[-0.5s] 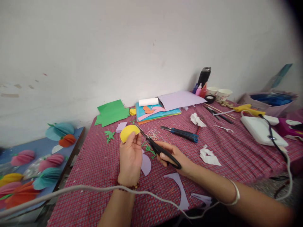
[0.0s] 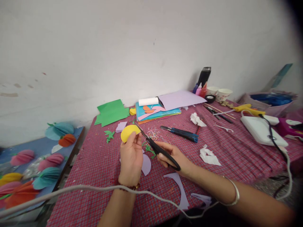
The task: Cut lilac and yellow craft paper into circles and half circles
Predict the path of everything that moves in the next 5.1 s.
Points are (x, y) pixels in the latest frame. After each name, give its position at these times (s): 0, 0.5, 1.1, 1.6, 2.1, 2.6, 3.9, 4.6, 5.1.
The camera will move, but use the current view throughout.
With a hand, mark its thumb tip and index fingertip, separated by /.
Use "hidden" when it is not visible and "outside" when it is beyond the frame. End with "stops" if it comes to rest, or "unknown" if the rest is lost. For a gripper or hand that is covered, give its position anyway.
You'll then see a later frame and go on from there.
black-handled scissors: (157, 148) (157, 148) (158, 147) (159, 145) (164, 138) (166, 146) (165, 149) (168, 128) (172, 132)
yellow paper half circle: (130, 132) (130, 132) (129, 131) (130, 132) (135, 139) (140, 153) (143, 154) (144, 149) (144, 146)
left hand: (135, 132)/(131, 131) (135, 133)/(131, 132) (134, 133)/(130, 131) (136, 133)/(131, 131) (137, 144)/(136, 138) (139, 157)/(141, 154) (141, 158)/(144, 155) (145, 154)/(142, 152) (144, 150)/(140, 151)
right hand: (156, 156)/(150, 143) (156, 156)/(150, 143) (158, 154)/(151, 144) (159, 151)/(152, 142) (165, 147)/(157, 134) (171, 155)/(157, 146) (168, 158)/(157, 150) (174, 134)/(169, 128) (164, 149)/(156, 141)

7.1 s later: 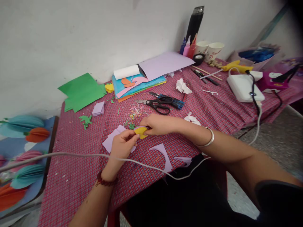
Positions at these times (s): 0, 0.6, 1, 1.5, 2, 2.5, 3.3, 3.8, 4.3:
yellow paper half circle: (141, 132) (141, 132) (136, 131) (135, 124) (136, 126) (138, 128) (145, 129) stops
folded lilac paper circle: hidden hidden hidden hidden (148, 110) (145, 118) (142, 126) hidden hidden
left hand: (140, 136)/(140, 136) (138, 133)/(137, 138) (136, 132)/(134, 133) (135, 136)/(131, 130) (140, 140)/(139, 143) (131, 133)/(131, 137) (139, 135)/(140, 131) (141, 134)/(142, 130) (140, 132)/(145, 130)
right hand: (146, 134)/(146, 135) (144, 132)/(146, 135) (136, 134)/(137, 135) (135, 127)/(135, 126) (150, 115)/(150, 119) (139, 132)/(140, 131) (145, 132)/(145, 131) (147, 132)/(147, 131) (143, 135)/(146, 132)

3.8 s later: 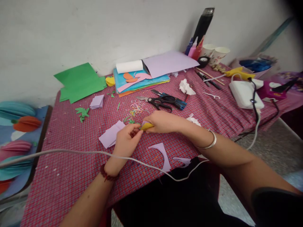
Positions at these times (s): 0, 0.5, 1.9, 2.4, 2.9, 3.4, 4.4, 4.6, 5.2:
yellow paper half circle: (147, 126) (147, 128) (143, 130) (143, 129) (141, 131) (140, 132) (138, 133) (138, 132) (122, 132)
left hand: (141, 131)/(142, 127) (141, 130)/(146, 128) (140, 132)/(140, 133) (140, 132)/(139, 133) (139, 132)/(137, 137) (121, 125)/(125, 128) (137, 130)/(135, 134) (137, 130)/(136, 130) (122, 125)/(120, 125)
right hand: (148, 130)/(147, 129) (143, 133)/(147, 129) (146, 131)/(149, 132) (146, 131)/(149, 131) (143, 134)/(146, 134) (164, 108)/(165, 116) (139, 137)/(143, 137) (138, 137)/(142, 137) (159, 108)/(157, 101)

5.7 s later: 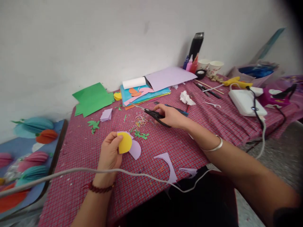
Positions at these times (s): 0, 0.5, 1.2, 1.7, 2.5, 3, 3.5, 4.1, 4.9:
black-handled scissors: (154, 115) (144, 136) (140, 138) (140, 138) hidden hidden (142, 136) (153, 114) (153, 114)
yellow paper half circle: (125, 143) (118, 141) (120, 141) (120, 142) (117, 147) (116, 147) (117, 148) (128, 135) (139, 136)
left hand: (125, 136)/(121, 136) (117, 135)/(113, 137) (119, 135)/(115, 138) (120, 135)/(114, 138) (119, 139)/(115, 138) (120, 140)/(116, 139) (120, 141)/(117, 140) (124, 134)/(123, 133) (135, 136)/(135, 137)
right hand: (155, 120)/(153, 113) (147, 146)/(135, 132) (142, 146)/(135, 137) (144, 145)/(135, 137) unknown

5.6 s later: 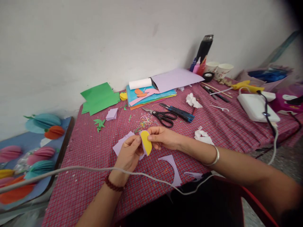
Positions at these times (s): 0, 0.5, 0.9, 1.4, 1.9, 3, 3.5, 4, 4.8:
yellow paper half circle: (146, 143) (147, 142) (146, 143) (146, 148) (153, 124) (153, 128) (156, 148) stops
folded lilac paper circle: (143, 144) (142, 142) (140, 140) (140, 139) (141, 138) (125, 135) (146, 140) (142, 138) (144, 142)
left hand: (142, 137)/(142, 140) (147, 144)/(145, 139) (147, 140)/(145, 137) (149, 140)/(148, 140) (143, 137)/(143, 134) (123, 133)/(120, 138) (143, 138)/(142, 138) (135, 131)/(141, 135) (136, 132)/(143, 138)
right hand: (147, 138)/(149, 139) (148, 137)/(149, 140) (147, 139)/(148, 141) (146, 146)/(138, 141) (153, 122)/(153, 124) (153, 127)/(156, 127) (151, 136)/(152, 139) (149, 138)/(151, 141) (146, 139)/(152, 143)

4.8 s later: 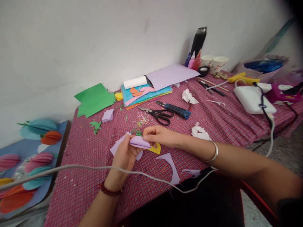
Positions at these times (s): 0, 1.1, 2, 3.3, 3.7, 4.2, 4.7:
folded lilac paper circle: hidden (142, 129) (145, 124) (142, 129) (141, 129) (137, 131) (141, 125)
folded lilac paper circle: (140, 143) (130, 140) (119, 136) (132, 130) (135, 131) (124, 131) (128, 131)
left hand: (130, 133)/(139, 138) (134, 138)/(131, 135) (124, 137)/(120, 134) (138, 136)/(137, 131) (144, 138)/(141, 132) (127, 132)/(126, 130) (122, 132)/(127, 132)
right hand: (141, 139)/(148, 143) (145, 125)/(150, 129) (149, 121)/(153, 123) (141, 131)/(148, 132) (142, 132)/(147, 133) (143, 134)/(144, 128) (148, 122)/(153, 124)

